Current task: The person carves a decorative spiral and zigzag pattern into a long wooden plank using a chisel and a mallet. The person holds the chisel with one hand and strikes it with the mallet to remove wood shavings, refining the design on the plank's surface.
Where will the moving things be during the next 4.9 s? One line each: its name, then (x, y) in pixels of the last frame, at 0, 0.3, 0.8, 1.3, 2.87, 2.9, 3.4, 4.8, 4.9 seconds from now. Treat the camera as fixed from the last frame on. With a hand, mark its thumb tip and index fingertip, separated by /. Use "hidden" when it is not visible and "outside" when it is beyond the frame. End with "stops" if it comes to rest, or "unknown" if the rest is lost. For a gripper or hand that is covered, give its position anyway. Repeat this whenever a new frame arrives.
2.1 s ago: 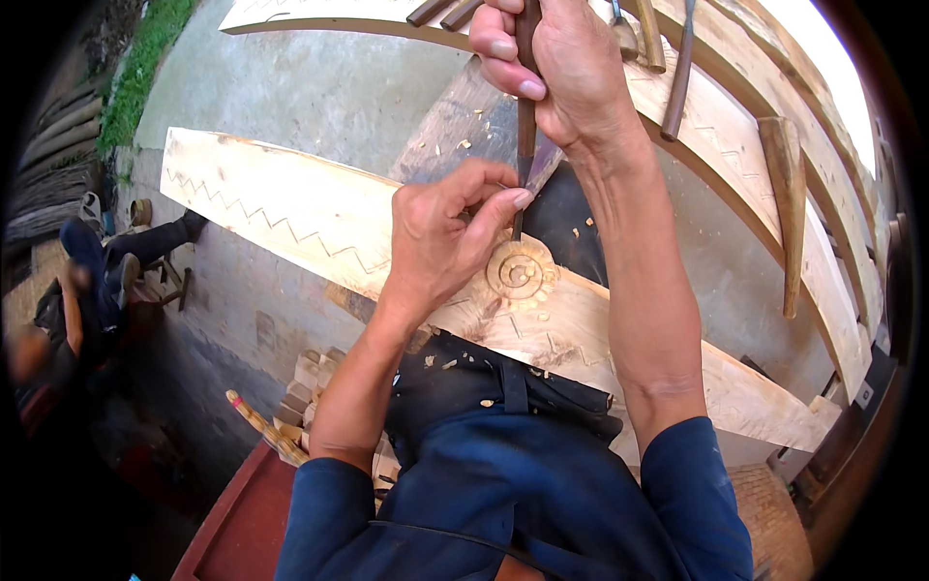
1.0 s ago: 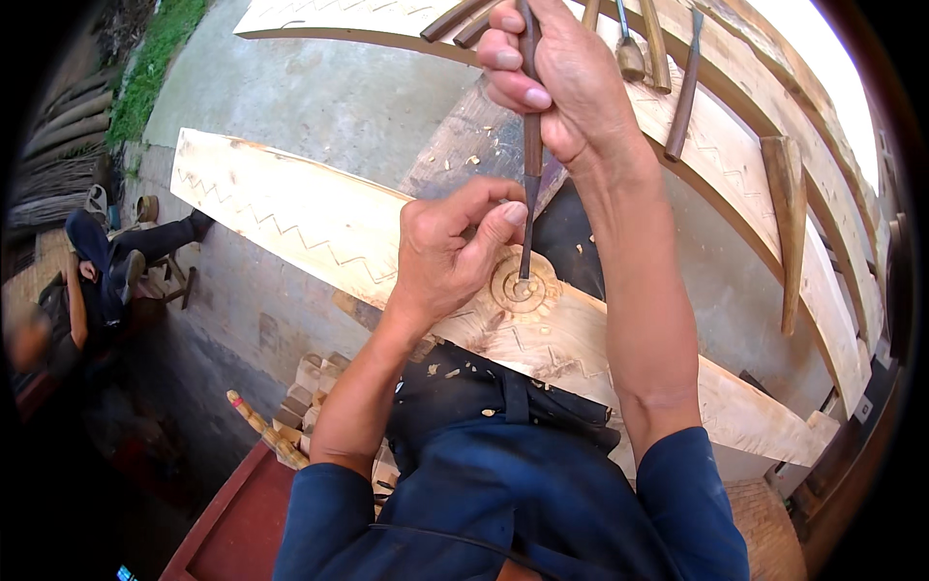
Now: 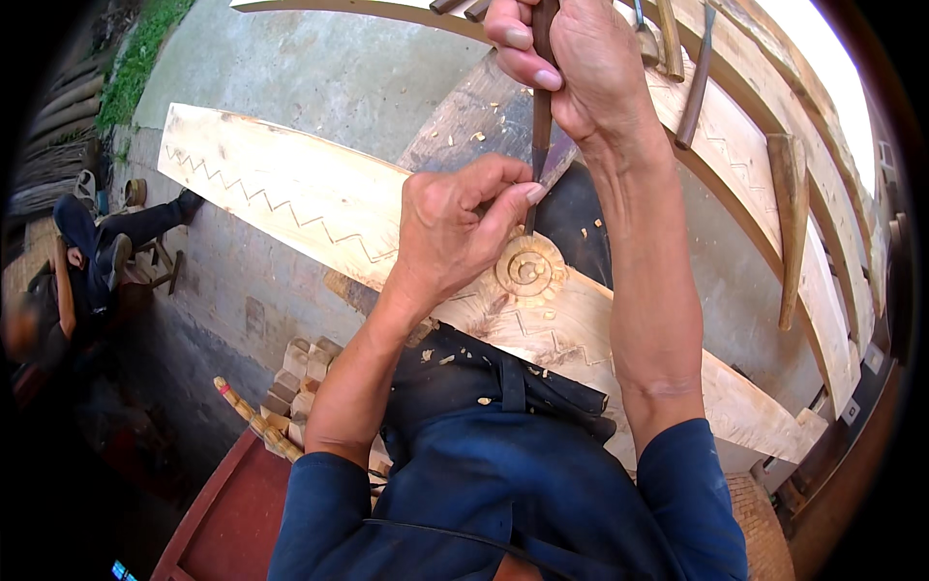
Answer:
long chisel with dark brown handle: (543, 93) (531, 106) (610, 118) (608, 114) (599, 118) (595, 118) (577, 108) stops
left hand: (533, 187)/(527, 188) (528, 192)/(517, 191) (542, 202)/(549, 188) (533, 205)/(544, 186) (537, 201)/(544, 184) (536, 200)/(543, 183) (541, 197)/(540, 184) (540, 206)/(535, 195) (538, 204)/(533, 195)
right hand: outside outside/(513, 16) outside/(639, 29) outside/(635, 26) outside/(626, 21) outside/(622, 20) outside/(584, 14) outside/(587, 29) outside/(580, 30)

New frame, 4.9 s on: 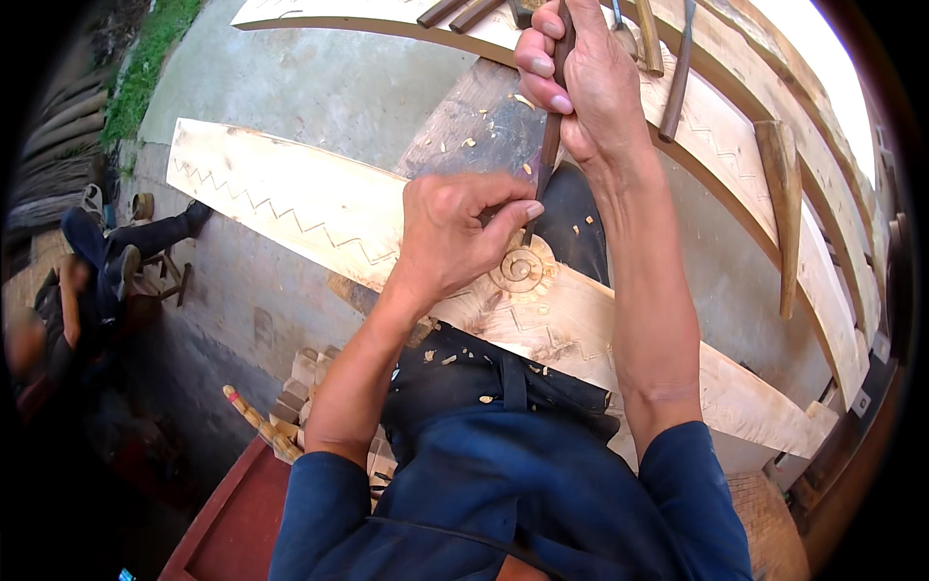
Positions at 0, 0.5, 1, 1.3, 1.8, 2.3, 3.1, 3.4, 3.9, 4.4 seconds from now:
long chisel with dark brown handle: (556, 110) (544, 101) (504, 109) (648, 63) (743, 33) outside (436, 87) (419, 107) (416, 116) (387, 132)
left hand: (527, 203)/(522, 195) (523, 190)/(525, 175) (519, 190)/(510, 169) (475, 156)/(489, 143) (482, 160)/(497, 139) (479, 163)/(496, 143) (465, 192)/(461, 167) (483, 198)/(473, 175) (487, 199)/(471, 188) (467, 189)/(449, 173)
right hand: outside/(555, 33) outside/(538, 15) outside/(466, 34) unknown

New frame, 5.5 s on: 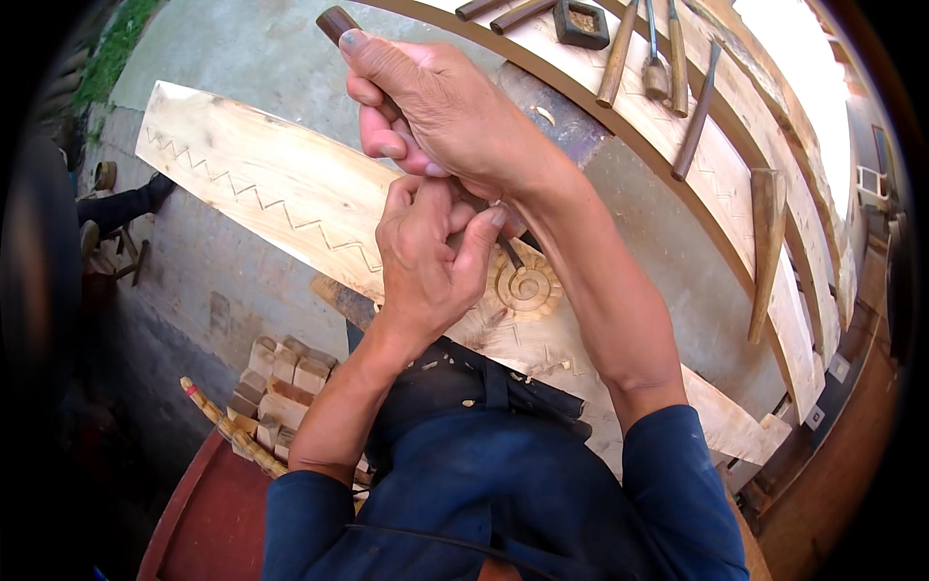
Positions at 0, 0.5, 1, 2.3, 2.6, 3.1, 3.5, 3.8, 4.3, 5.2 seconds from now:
long chisel with dark brown handle: (421, 142) (458, 118) (463, 121) (476, 120) (562, 101) (499, 105) (474, 115) (479, 118) (464, 136) (617, 114)
left hand: (488, 209)/(478, 188) (501, 212)/(490, 183) (502, 206)/(491, 180) (505, 207)/(495, 186) (498, 207)/(501, 192) (500, 214)/(488, 183) (498, 217)/(483, 199) (502, 214)/(488, 201) (499, 221)/(484, 205) (504, 213)/(507, 201)
right hand: (350, 38)/(367, 110) outside/(385, 52) outside/(392, 54) outside/(422, 53) outside/(508, 39) outside/(453, 17) outside/(416, 39) outside/(416, 38) outside/(393, 65) outside/(628, 15)

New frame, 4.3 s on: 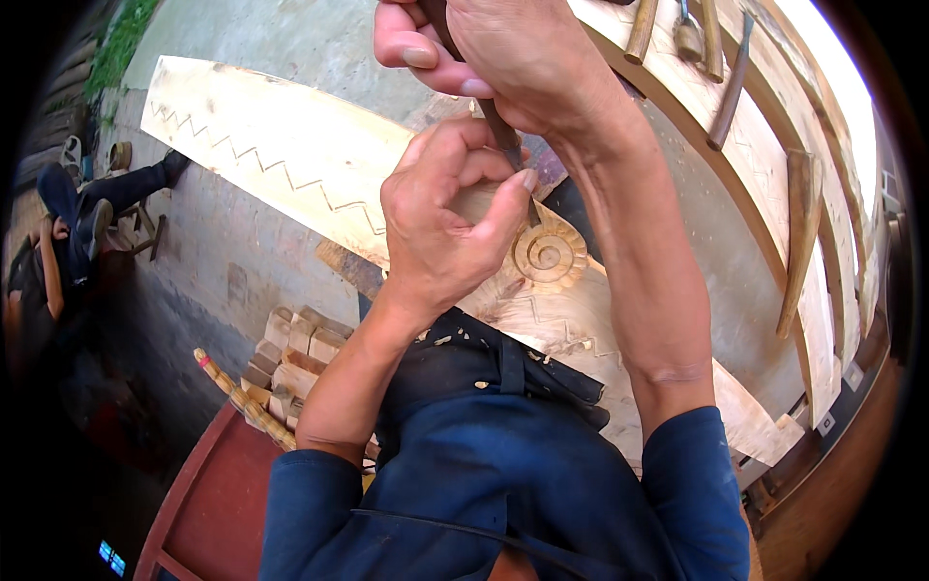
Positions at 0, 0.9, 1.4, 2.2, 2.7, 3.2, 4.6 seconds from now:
long chisel with dark brown handle: (475, 84) (648, 65) (580, 64) (554, 71) (601, 66) (574, 74) hidden
left hand: (519, 183)/(501, 165) (523, 173)/(527, 161) (532, 173)/(545, 158) (537, 182)/(537, 173) (548, 188)/(551, 177) (540, 194)/(542, 179) (522, 182)/(525, 153)

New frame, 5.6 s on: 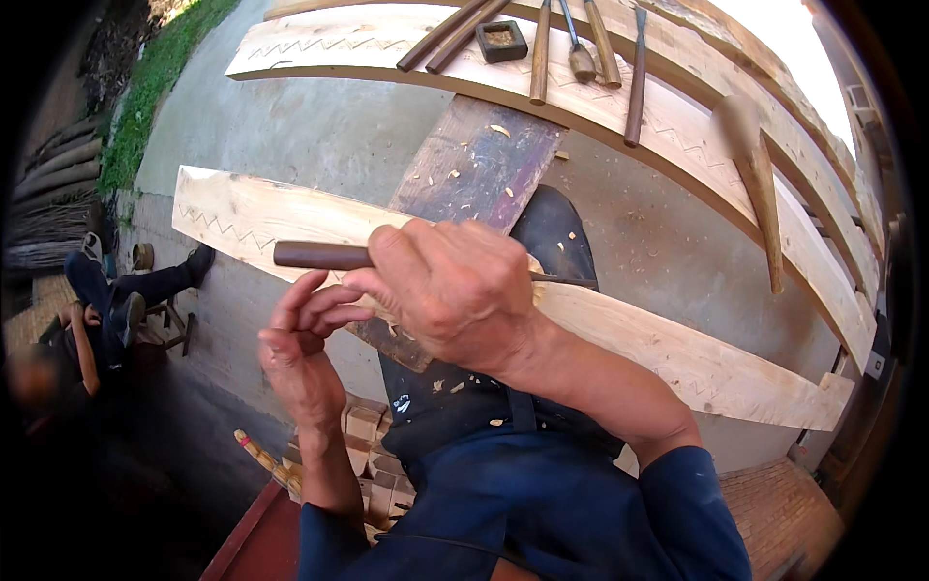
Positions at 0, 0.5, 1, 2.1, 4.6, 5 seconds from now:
long chisel with dark brown handle: (421, 264) (347, 285) (333, 277) (343, 242) (347, 263) (343, 252)
left hand: (258, 337)/(320, 269) (186, 264)/(251, 249) (145, 235)/(248, 217) (164, 163)/(278, 185) (146, 188)/(289, 224) (139, 156)/(293, 204)
right hand: (355, 282)/(393, 257) (298, 297)/(289, 272) (299, 281)/(307, 253) (308, 255)/(310, 215) (316, 270)/(315, 249) (302, 276)/(301, 227)

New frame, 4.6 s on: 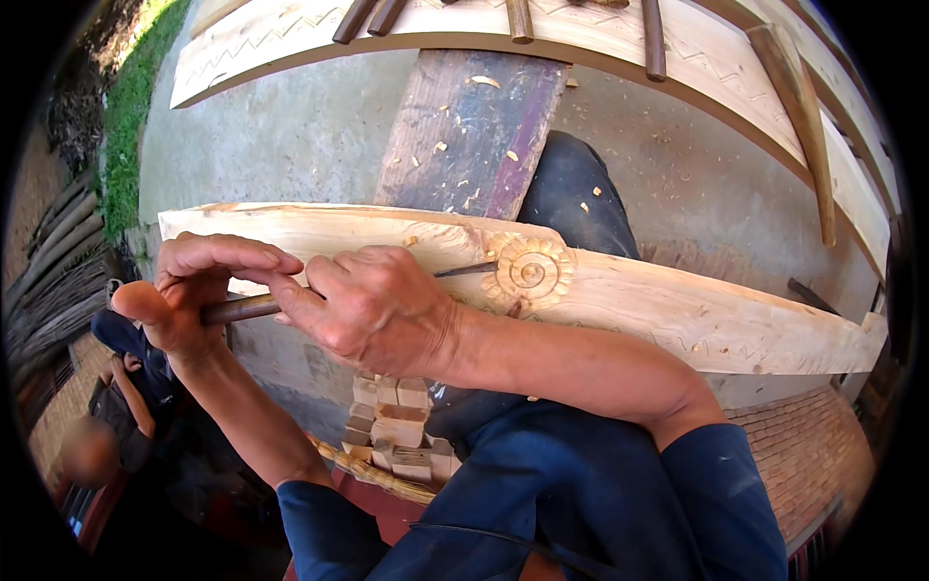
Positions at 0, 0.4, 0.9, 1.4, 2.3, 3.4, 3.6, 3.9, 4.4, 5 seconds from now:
long chisel with dark brown handle: (337, 290) (327, 286) (339, 284) (336, 284) (331, 301) (330, 298) (332, 293) (331, 274) (378, 390) hidden
left hand: (103, 315)/(267, 260) (77, 308)/(260, 244) (122, 267)/(274, 241) (109, 281)/(275, 231) (99, 346)/(262, 281) (106, 330)/(260, 265) (100, 319)/(260, 260) (114, 243)/(266, 222) (123, 324)/(219, 242) (622, 330)/(605, 274)
right hand: (308, 304)/(300, 281) (295, 314)/(275, 267) (312, 307)/(291, 268) (326, 292)/(297, 262) (305, 320)/(280, 289) (308, 315)/(284, 283) (306, 312)/(281, 278) (307, 288)/(287, 251) (356, 396)/(336, 373) unknown

